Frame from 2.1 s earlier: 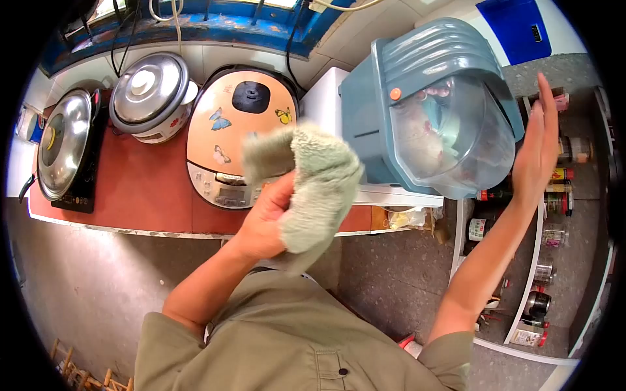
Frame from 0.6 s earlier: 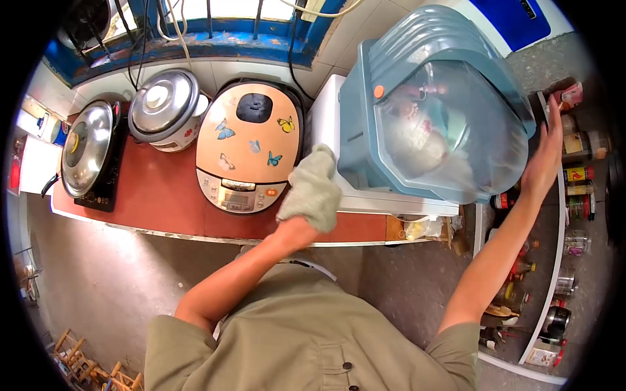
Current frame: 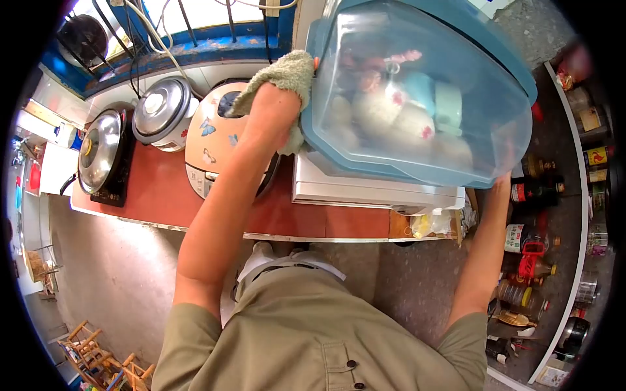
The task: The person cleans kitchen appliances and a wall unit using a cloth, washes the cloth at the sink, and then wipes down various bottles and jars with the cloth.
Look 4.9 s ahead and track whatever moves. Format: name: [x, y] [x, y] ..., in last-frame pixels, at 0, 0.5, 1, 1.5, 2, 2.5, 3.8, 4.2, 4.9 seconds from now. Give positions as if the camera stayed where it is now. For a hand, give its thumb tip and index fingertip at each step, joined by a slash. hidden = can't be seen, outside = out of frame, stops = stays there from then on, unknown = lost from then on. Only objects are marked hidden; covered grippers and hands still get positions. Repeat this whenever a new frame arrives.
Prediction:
green cleaning cloth: [284, 83] [208, 94] hidden hidden hidden hidden [87, 222] [109, 272] [457, 220]
blue dish storage box with clear lid: [419, 93] [391, 107] [177, 143] [95, 197] [125, 191] [133, 185] [142, 190] stops
left hand: [307, 70]/[316, 67] [234, 82]/[249, 70] [57, 193]/[62, 175] [47, 248]/[48, 239] [81, 211]/[81, 204] [92, 199]/[91, 193] [99, 219]/[99, 210] [112, 259]/[108, 248] [321, 202]/[317, 162]
right hand: [505, 130]/[492, 120] [515, 133]/[500, 120] [377, 97]/[350, 85] [142, 172]/[144, 156] [172, 187]/[178, 172] [182, 190]/[187, 176] [185, 189]/[191, 183] [190, 230]/[185, 238] [448, 210]/[449, 185]

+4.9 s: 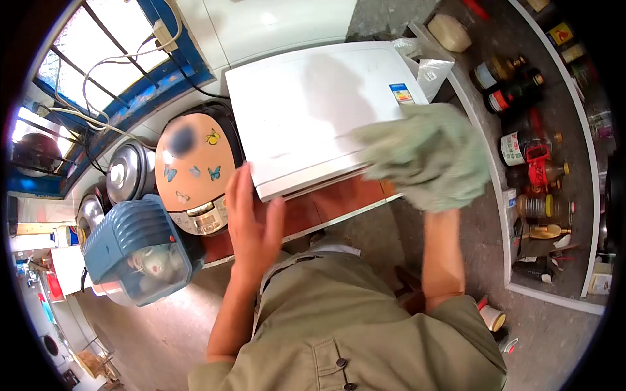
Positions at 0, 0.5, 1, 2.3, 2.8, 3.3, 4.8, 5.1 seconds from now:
green cleaning cloth: [430, 156] [387, 104] [269, 127] [373, 87] [374, 87] [338, 130] [297, 161] [410, 131]
left hand: [272, 200]/[248, 166] [269, 175]/[243, 153] [280, 184]/[271, 174] unknown
right hand: [413, 151]/[406, 123] [376, 99]/[395, 83] [244, 154]/[240, 129] [378, 81]/[387, 81] [379, 81]/[387, 82] [341, 126]/[342, 114] [305, 189]/[300, 179] [410, 136]/[414, 119]

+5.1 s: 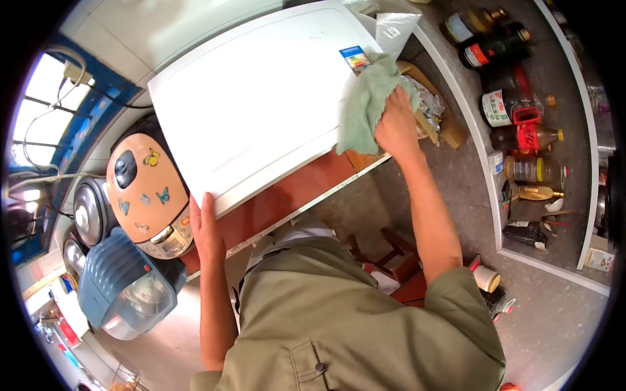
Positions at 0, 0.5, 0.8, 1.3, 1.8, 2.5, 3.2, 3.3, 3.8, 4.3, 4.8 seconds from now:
green cleaning cloth: [372, 103] [385, 100] [322, 132] [345, 79] [229, 70] [186, 131] [228, 188] [222, 176] [201, 189] [325, 95] [349, 95]
left hand: [204, 195]/[203, 182] [207, 190]/[187, 175] [205, 190]/[181, 175] [204, 193]/[183, 177] [205, 193]/[180, 179] [194, 105]/[159, 99] [230, 194]/[231, 181] [217, 175]/[219, 162] [218, 200]/[191, 181] [383, 114]/[378, 87] [374, 141]/[375, 110]
right hand: [373, 109]/[376, 87] [399, 105]/[402, 97] [322, 170]/[323, 133] [353, 55]/[353, 38] [207, 50]/[214, 45] [265, 106]/[254, 78] [273, 123]/[261, 91] [275, 123]/[263, 90] [280, 121]/[272, 84] [391, 98]/[386, 74] [382, 121]/[380, 92]

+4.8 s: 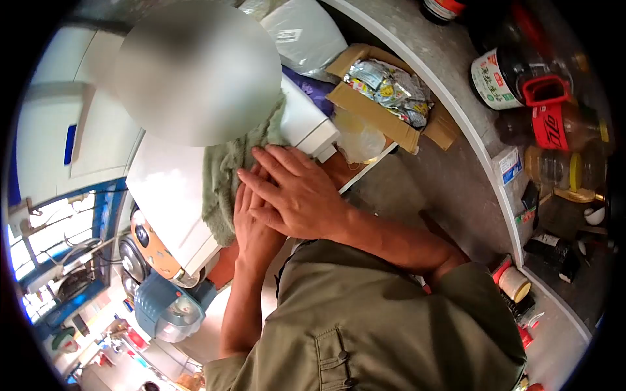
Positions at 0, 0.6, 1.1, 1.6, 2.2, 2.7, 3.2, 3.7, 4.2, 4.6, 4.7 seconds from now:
green cleaning cloth: [238, 166] [247, 141] [230, 156] [228, 144] [223, 147] [240, 147] [267, 140] [299, 119] [304, 83] [344, 132] [345, 137]
left hand: [287, 199]/[275, 167] [284, 202]/[275, 177] [228, 220]/[211, 198] [248, 219]/[204, 191] [249, 217]/[205, 190] [248, 216]/[205, 191] [246, 213]/[205, 189] [251, 212]/[210, 185] stops
right hand: [257, 200]/[250, 163] [267, 148]/[268, 120] [225, 159]/[223, 131] [210, 131]/[208, 106] [199, 139]/[198, 119] [236, 133]/[230, 120] [287, 121]/[278, 102] [296, 83]/[288, 70] [276, 61]/[269, 61] [317, 117]/[316, 91] [315, 125]/[317, 98]

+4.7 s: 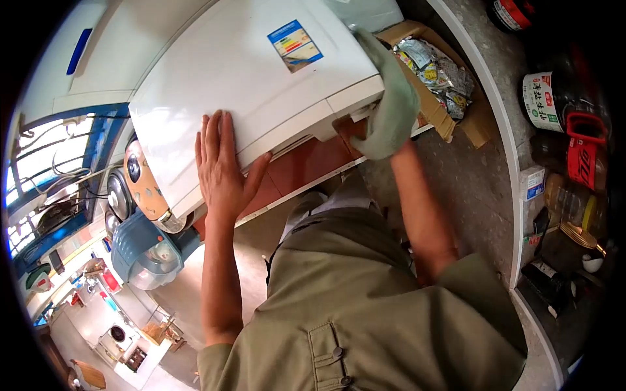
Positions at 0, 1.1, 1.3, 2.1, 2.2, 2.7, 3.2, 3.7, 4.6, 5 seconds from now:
green cleaning cloth: [391, 101] [243, 188] [226, 196] [286, 175] [270, 185] [230, 206] [238, 238] [38, 109] hidden hidden
left hand: [265, 153]/[227, 115] [178, 202]/[156, 184] [177, 202]/[156, 184] [195, 263]/[180, 251] [210, 276]/[199, 266] [232, 286]/[225, 278] [175, 238]/[159, 227] [177, 200]/[152, 186] [174, 200]/[147, 186] [85, 159]/[63, 155]
right hand: [363, 79]/[370, 53] [236, 173]/[229, 167] [213, 187]/[206, 180] [279, 188]/[283, 165] [263, 197]/[263, 174] [238, 222]/[227, 215] [228, 218]/[222, 217] [53, 119]/[41, 112] unknown

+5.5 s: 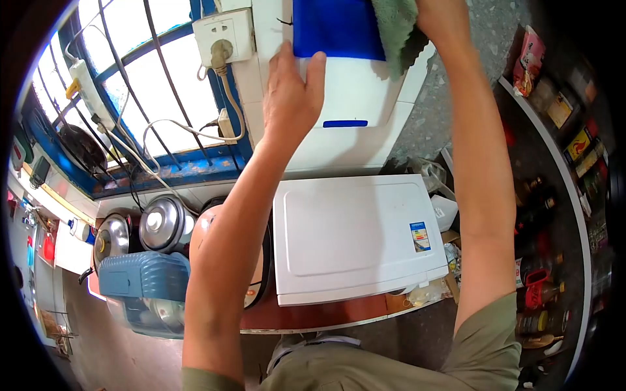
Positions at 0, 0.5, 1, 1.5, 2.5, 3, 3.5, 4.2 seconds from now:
green cleaning cloth: [398, 29] [374, 70] [351, 110] [369, 97] [404, 74] [378, 168] [227, 149] [218, 38]

